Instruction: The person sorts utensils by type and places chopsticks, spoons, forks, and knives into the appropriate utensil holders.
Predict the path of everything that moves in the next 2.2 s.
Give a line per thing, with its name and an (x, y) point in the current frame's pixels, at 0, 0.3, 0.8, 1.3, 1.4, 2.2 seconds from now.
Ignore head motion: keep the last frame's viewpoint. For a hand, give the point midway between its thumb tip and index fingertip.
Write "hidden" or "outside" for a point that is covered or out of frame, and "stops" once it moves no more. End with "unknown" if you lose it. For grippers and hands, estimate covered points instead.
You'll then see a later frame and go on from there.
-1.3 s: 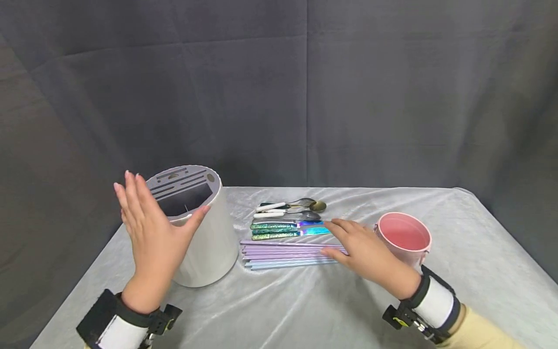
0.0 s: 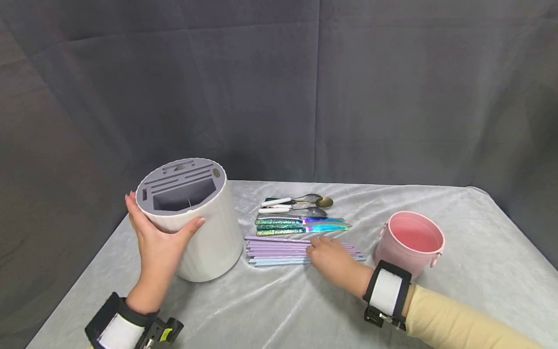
light blue chopstick: (303, 262) (305, 262) (314, 257) (307, 217) (305, 200) (271, 168)
right hand: (314, 253) (314, 252) (320, 253) (317, 216) (310, 203) (283, 168)

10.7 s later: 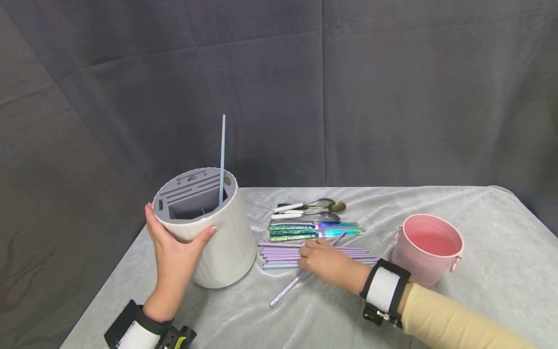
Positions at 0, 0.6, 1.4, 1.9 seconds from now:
purple chopstick: (310, 269) (309, 270) (314, 271) (312, 254)
right hand: (307, 263) (305, 259) (312, 268) (309, 246)

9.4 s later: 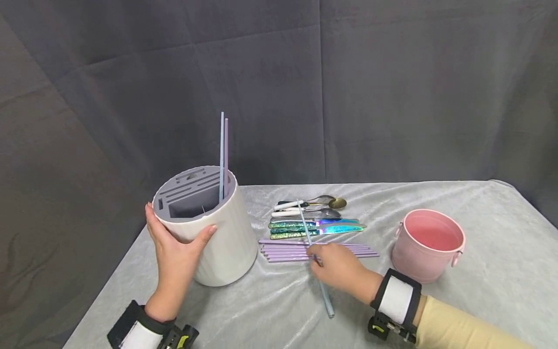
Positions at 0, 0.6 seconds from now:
light blue chopstick: (316, 260) (310, 247)
right hand: (309, 254) (307, 237)

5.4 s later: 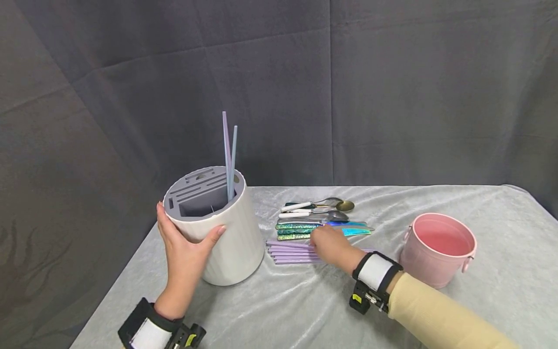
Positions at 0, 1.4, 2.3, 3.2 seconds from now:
purple chopstick: (320, 245) (315, 257) (319, 248) (305, 143)
right hand: (320, 243) (315, 249) (318, 240) (288, 156)

